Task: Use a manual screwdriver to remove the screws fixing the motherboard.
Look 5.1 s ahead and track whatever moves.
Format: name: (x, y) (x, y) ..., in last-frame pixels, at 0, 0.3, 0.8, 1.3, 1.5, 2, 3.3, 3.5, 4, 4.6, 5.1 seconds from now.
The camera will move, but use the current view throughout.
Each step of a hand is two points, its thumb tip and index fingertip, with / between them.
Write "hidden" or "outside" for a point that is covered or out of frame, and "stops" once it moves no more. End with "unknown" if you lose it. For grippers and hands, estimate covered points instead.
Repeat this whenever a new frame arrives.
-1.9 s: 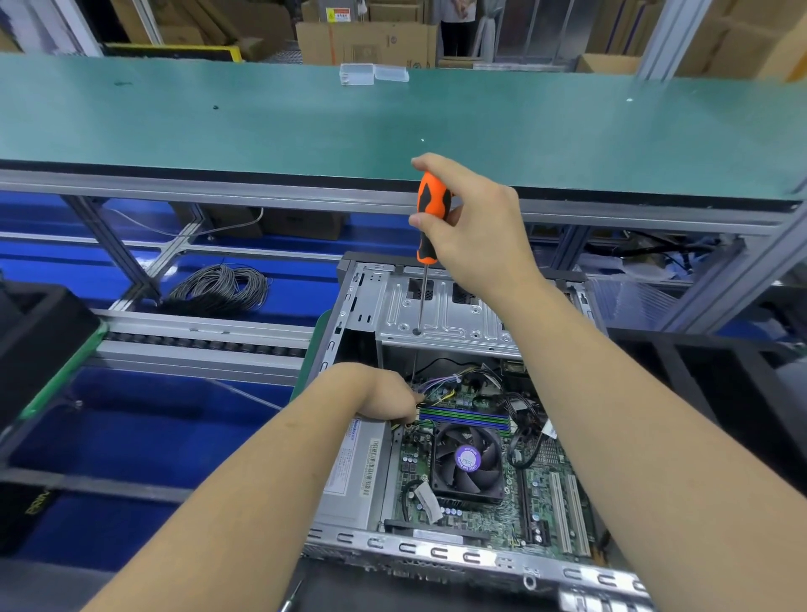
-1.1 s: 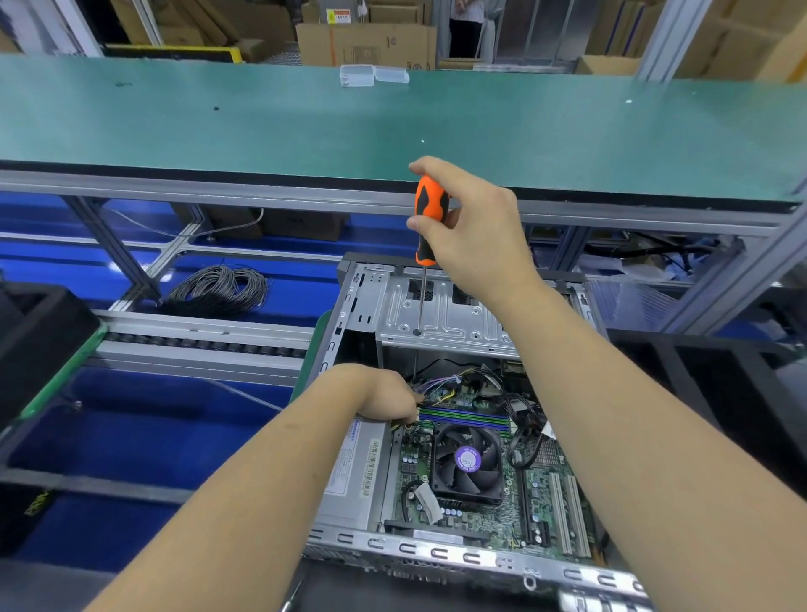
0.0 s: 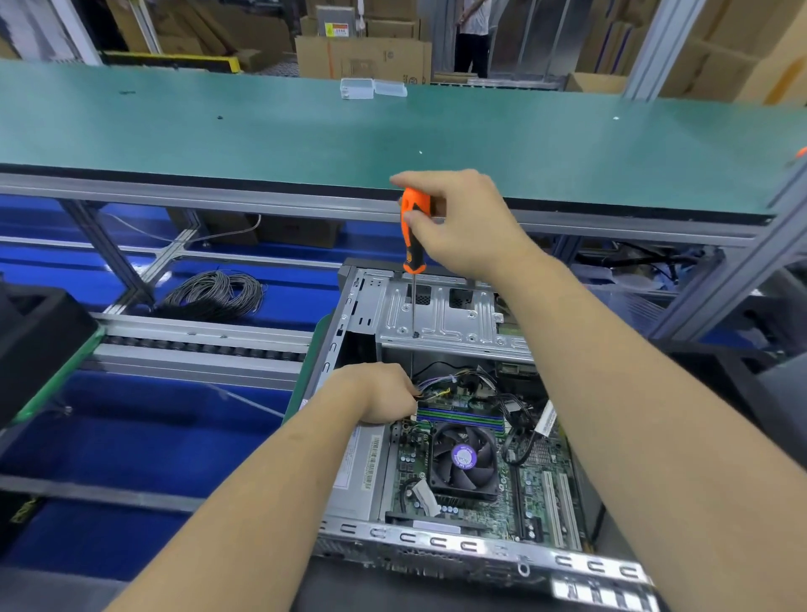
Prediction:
left hand: (406, 404)/(420, 393) (408, 402)/(420, 394) (406, 406)/(408, 418) (406, 404)/(404, 406) (407, 403)/(404, 404) (408, 403)/(404, 405) (405, 400)/(404, 406) (406, 399)/(406, 413) (402, 398)/(405, 401) stops
right hand: (406, 216)/(394, 196) (399, 203)/(426, 203) (396, 226)/(425, 228) (404, 228)/(402, 230) (394, 227)/(428, 227) (394, 236)/(407, 216) (393, 236)/(420, 228) (408, 227)/(398, 224) (390, 238)/(410, 222) (392, 238)/(416, 218) (411, 230)/(389, 214)

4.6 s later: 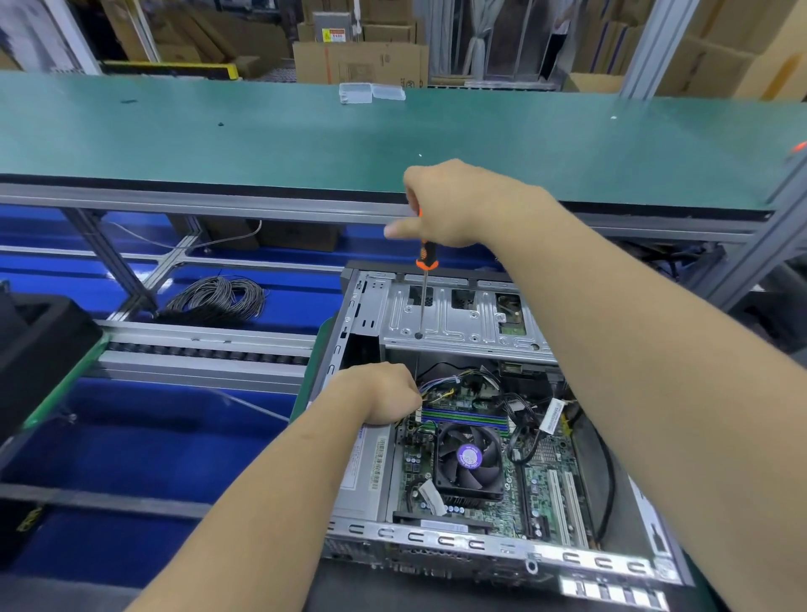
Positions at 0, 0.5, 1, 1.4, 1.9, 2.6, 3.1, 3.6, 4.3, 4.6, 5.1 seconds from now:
orange and black screwdriver: (427, 257) (419, 259) (410, 260) (413, 259) (416, 256) (418, 258) (422, 251) (449, 222) (475, 214) (476, 208) (503, 129)
left hand: (406, 399)/(409, 401) (406, 402)/(406, 406) (405, 405)/(407, 403) (407, 403)/(407, 403) (407, 402)/(407, 402) (407, 405)/(407, 404) (407, 405)/(406, 407) (381, 384)/(386, 389) (410, 384)/(404, 394) unknown
right hand: (395, 240)/(418, 220) (413, 232)/(392, 217) (393, 236)/(384, 198) (397, 224)/(396, 186) (408, 219)/(399, 182) (411, 246)/(401, 189) (415, 235)/(409, 174) (448, 202)/(448, 135) (476, 189)/(483, 125) (480, 180)/(491, 111) (512, 68)/outside

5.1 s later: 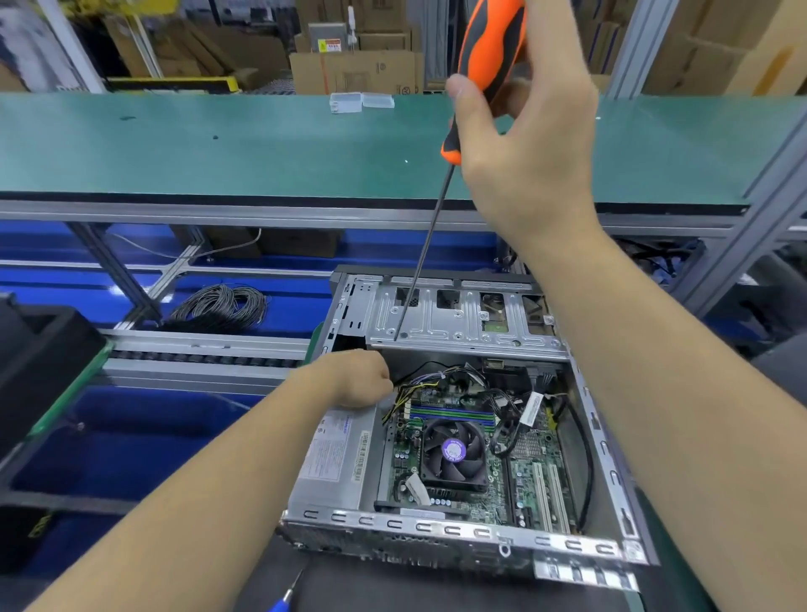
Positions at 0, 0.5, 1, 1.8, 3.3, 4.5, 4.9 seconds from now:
orange and black screwdriver: (455, 139) (422, 281) (404, 303) (435, 261) (445, 276) (427, 300) (517, 254)
left hand: (383, 383)/(370, 400) (381, 377)/(382, 391) (373, 374)/(372, 390) (390, 400)/(401, 383) (370, 381)/(366, 396) (372, 385)/(360, 406) (370, 386)/(361, 406)
right hand: (457, 84)/(484, 17) (412, 263)/(420, 197) (395, 288)/(399, 230) (429, 231)/(444, 154) (436, 254)/(449, 188) (417, 269)/(427, 199) (512, 218)/(536, 136)

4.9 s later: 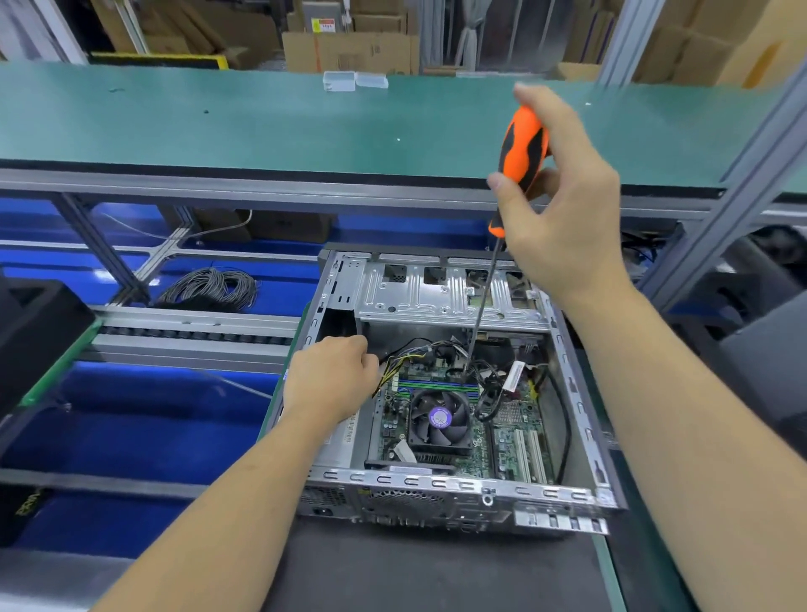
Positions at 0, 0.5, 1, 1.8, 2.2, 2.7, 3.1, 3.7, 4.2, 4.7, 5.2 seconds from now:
orange and black screwdriver: (501, 217) (523, 242) (542, 235) (620, 193) (573, 242) (543, 282) (539, 280) (555, 270) (537, 273) stops
left hand: (360, 353)/(351, 371) (359, 353)/(349, 373) (360, 352)/(353, 371) (462, 381)/(444, 373) (463, 377)/(440, 372) (462, 381)/(443, 387) (464, 385)/(444, 391) (456, 393)/(447, 390) (436, 393)/(432, 403) (450, 399)/(442, 420) (457, 395)/(447, 418)
right hand: (496, 181)/(520, 102) (513, 225)/(513, 152) (538, 203)/(565, 122) (643, 137)/(697, 52) (574, 203)/(599, 140) (538, 258)/(555, 209) (532, 258)/(548, 208) (552, 217)/(560, 202) (537, 238)/(527, 202) (514, 235)/(517, 214) (534, 243)/(522, 204)

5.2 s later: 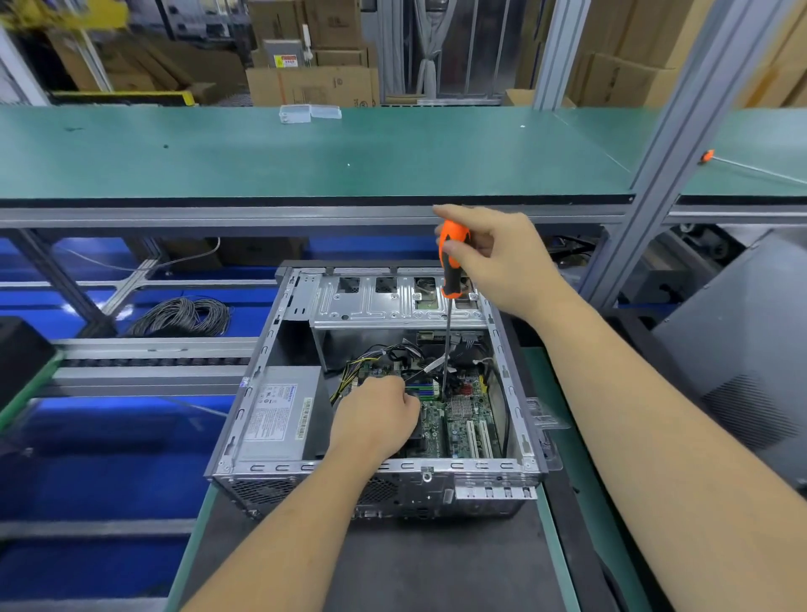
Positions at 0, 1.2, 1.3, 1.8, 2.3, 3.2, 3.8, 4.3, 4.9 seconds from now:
right hand: (447, 247)/(435, 215) (433, 253)/(416, 223) (429, 250)/(425, 221) (437, 255)/(425, 220) (436, 253)/(420, 219) (431, 257)/(417, 223) (438, 263)/(425, 214) (430, 264)/(436, 211) (447, 260)/(447, 197)

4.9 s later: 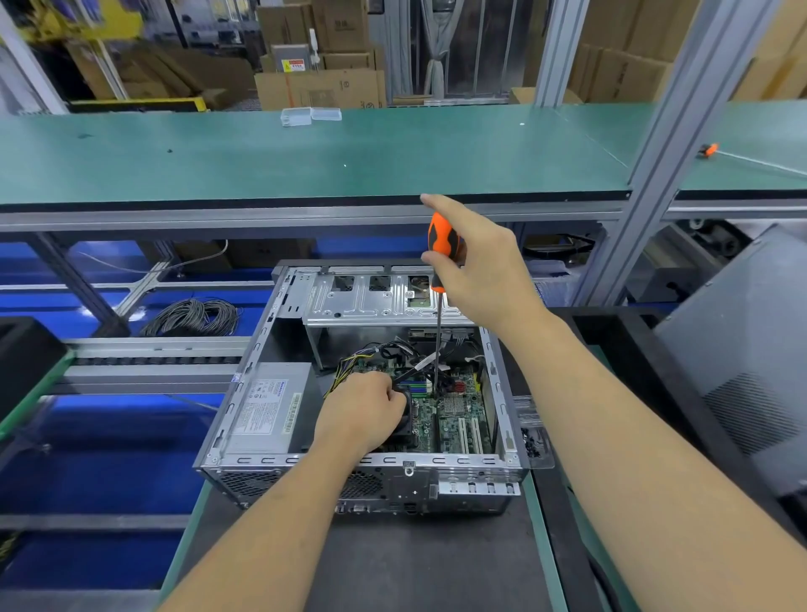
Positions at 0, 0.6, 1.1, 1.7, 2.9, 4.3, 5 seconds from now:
orange and black screwdriver: (439, 278) (471, 226) (501, 198) (478, 246) (484, 275) stops
left hand: (388, 392)/(379, 409) (383, 397)/(384, 410) (419, 389)/(419, 410) (385, 386)/(389, 389) (385, 390)/(379, 407) stops
right hand: (428, 257)/(427, 195) (462, 190)/(473, 121) (499, 147)/(520, 79) (466, 225)/(469, 176) (473, 256)/(476, 216) stops

